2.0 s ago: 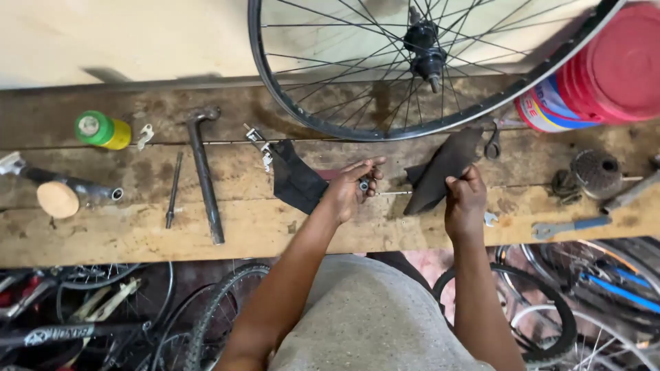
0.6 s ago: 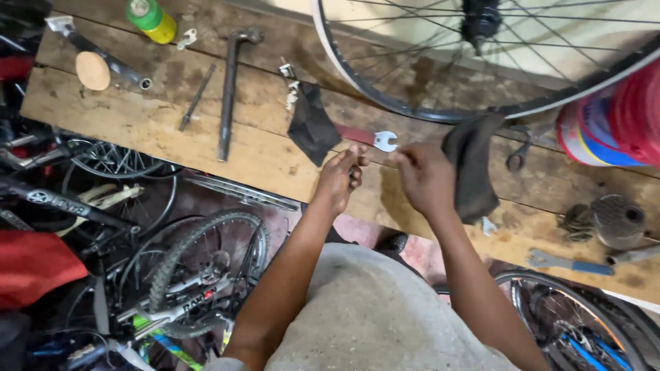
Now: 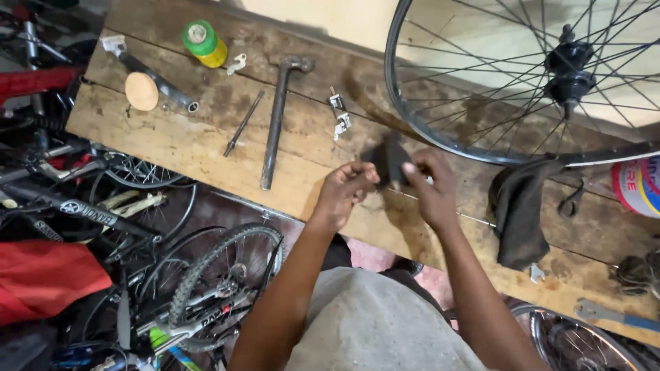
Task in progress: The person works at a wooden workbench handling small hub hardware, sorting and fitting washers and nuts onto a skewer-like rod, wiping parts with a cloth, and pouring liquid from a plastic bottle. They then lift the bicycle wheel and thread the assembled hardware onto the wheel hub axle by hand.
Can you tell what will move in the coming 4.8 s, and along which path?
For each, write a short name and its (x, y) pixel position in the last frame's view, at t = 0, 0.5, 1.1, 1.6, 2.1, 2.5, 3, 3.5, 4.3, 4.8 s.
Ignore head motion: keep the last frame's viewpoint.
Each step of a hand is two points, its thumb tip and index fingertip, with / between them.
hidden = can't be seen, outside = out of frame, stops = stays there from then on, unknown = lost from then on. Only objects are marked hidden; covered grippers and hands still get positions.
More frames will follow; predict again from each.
small black rag: (390, 160) (487, 222) (501, 235) (485, 224) (484, 219) (494, 233) (493, 238) (485, 241) (497, 251) (533, 236)
silver washers: hidden (478, 206) hidden hidden hidden hidden hidden hidden (454, 208) (454, 208)
left hand: (374, 173)/(373, 167) (509, 227)/(508, 202) (515, 231)/(527, 221) (455, 206)/(464, 201) (448, 212)/(456, 210) (443, 203)/(452, 194) (487, 236)/(481, 212) (516, 235)/(518, 215) (534, 240)/(530, 233) (518, 237)/(520, 222)
right hand: (405, 165)/(410, 169) (508, 214)/(515, 207) (523, 215)/(527, 213) (504, 205)/(520, 198) (505, 223)/(512, 220) (526, 219)/(527, 239) (534, 217)/(528, 225) (519, 223)/(516, 220) (530, 232)/(531, 238) (583, 245)/(570, 244)

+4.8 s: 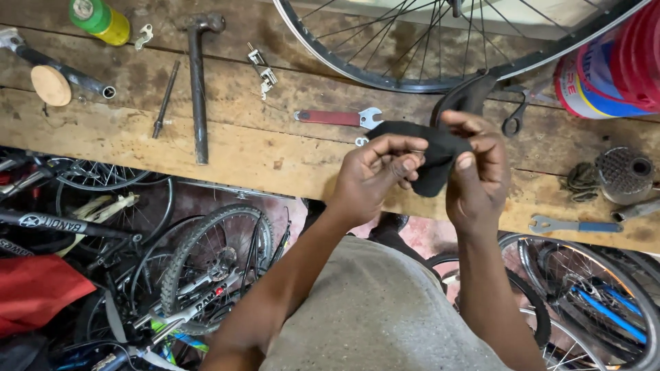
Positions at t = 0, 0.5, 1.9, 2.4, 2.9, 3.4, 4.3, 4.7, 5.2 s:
small black rag: (433, 155) (422, 185) (431, 184) (415, 181) (429, 172) (431, 180) (426, 177) stops
small metal cone nut: hidden hidden hidden hidden (425, 159) (428, 156) (435, 156) (438, 156) (446, 157)
left hand: (415, 158)/(421, 143) (417, 163)/(417, 157) (424, 171)/(430, 158) (423, 177)/(430, 161) (424, 161)/(424, 140) (427, 158)/(432, 149) (421, 157)/(427, 148) (435, 165)/(435, 146) (444, 168)/(448, 149)
right hand: (466, 150)/(461, 154) (428, 156)/(432, 157) (441, 165)/(437, 157) (428, 153)/(416, 150) (445, 157)/(463, 139) (439, 145)/(436, 136) (416, 151)/(410, 144) (450, 143)/(421, 141) (455, 150)/(432, 148)

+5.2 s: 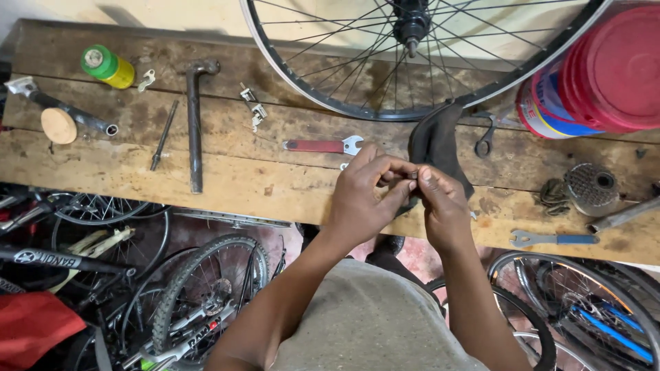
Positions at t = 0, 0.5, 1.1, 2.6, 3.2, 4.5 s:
clear plastic bottle: hidden hidden outside outside (652, 135) (231, 130)
blue bottle cap: hidden hidden outside outside outside (239, 123)
small metal cone nut: (414, 175) (459, 169) hidden hidden hidden hidden
left hand: (411, 184)/(412, 167) (449, 170)/(447, 159) (635, 129)/(625, 120) outside (631, 109)/(623, 105) (259, 144)/(245, 113)
right hand: (422, 169)/(403, 168) (471, 164)/(464, 164) outside outside (649, 120)/outside (236, 140)/(245, 110)

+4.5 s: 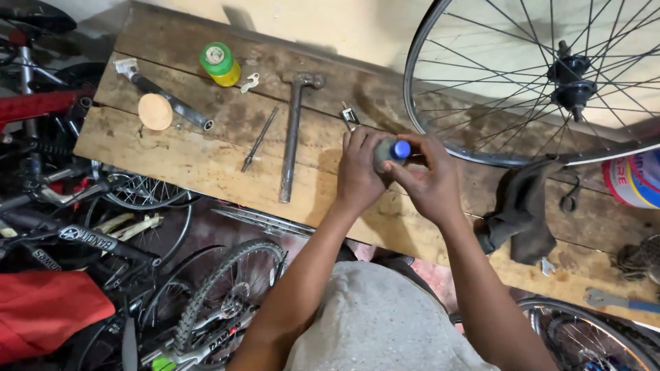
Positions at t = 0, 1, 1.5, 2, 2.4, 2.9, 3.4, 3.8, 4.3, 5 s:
clear plastic bottle: (383, 154) (343, 156) (342, 155) (342, 153) (342, 153) (333, 151) (347, 131) (349, 127) (356, 125) (357, 125)
blue bottle cap: (401, 149) (376, 164) (373, 165) (369, 158) (398, 181) (379, 181) stops
left hand: (393, 168)/(391, 138) (360, 176)/(366, 155) (362, 171)/(365, 151) (363, 165)/(359, 147) (356, 164)/(355, 145) (350, 167)/(357, 147) (361, 153)/(378, 147) (378, 137)/(383, 144) (385, 137)/(390, 141) (382, 137)/(391, 139)
right hand: (384, 164)/(402, 137) (373, 173)/(375, 175) (371, 168)/(370, 164) (379, 165)/(361, 163) (396, 187)/(402, 181) (383, 195)/(390, 180) (383, 201)/(389, 197) (383, 197)/(389, 200) (390, 194)/(394, 197) (389, 193)/(396, 198)

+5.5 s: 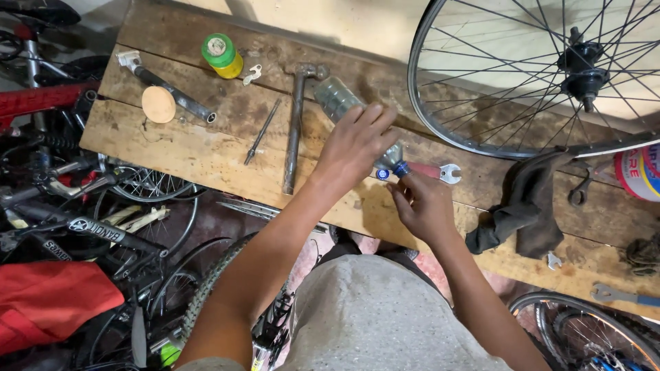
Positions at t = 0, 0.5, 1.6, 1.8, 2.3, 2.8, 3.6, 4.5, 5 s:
clear plastic bottle: (357, 122) (357, 124) (352, 140) (356, 145) (355, 145) (340, 136) (346, 154) stops
left hand: (380, 134)/(390, 140) (377, 136)/(387, 141) (364, 155)/(381, 147) (363, 163)/(385, 143) (359, 159)/(368, 135) (362, 150)/(341, 123) (349, 170)/(309, 154) (468, 227)/(473, 186) (463, 215)/(472, 168)
right hand: (393, 189)/(399, 192) (396, 186)/(402, 192) (393, 188)/(397, 190) (389, 187)/(395, 188) (388, 179)/(389, 153) (434, 191)/(419, 155) (549, 254)/(526, 220) (484, 253)/(481, 222) (465, 232)/(467, 207)

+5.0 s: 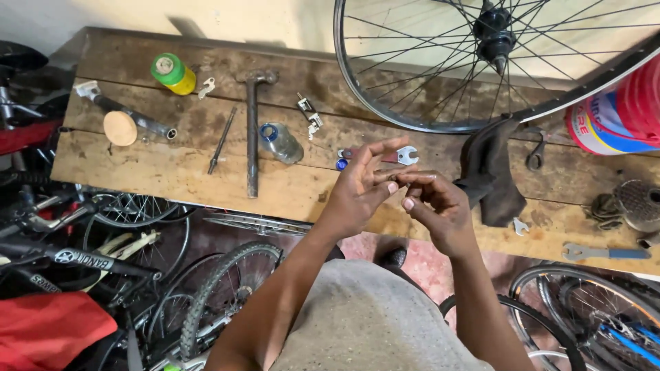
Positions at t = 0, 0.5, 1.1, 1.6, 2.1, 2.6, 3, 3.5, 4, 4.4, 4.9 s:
small metal cone nut: (401, 185) (412, 201) (417, 201) (406, 197) (405, 191) (407, 194) (398, 192) (404, 188) (385, 183) (411, 187) (405, 191)
left hand: (394, 185)/(393, 138) (409, 206)/(409, 152) (409, 200)/(418, 201) (401, 194)/(401, 201) (400, 190)/(403, 194) (401, 198)/(401, 199) (392, 193)/(391, 197) (397, 182)/(398, 188) (385, 165)/(387, 176) (408, 187)/(405, 174) (405, 189)/(400, 181)
right hand: (403, 202)/(402, 178) (411, 201)/(412, 189) (420, 210)/(424, 196) (409, 205)/(408, 197) (412, 201)/(408, 198) (408, 200)/(408, 188) (402, 200)/(398, 192) (409, 193)/(403, 178) (400, 200)/(391, 182) (424, 185)/(410, 179) (411, 193)/(408, 184)

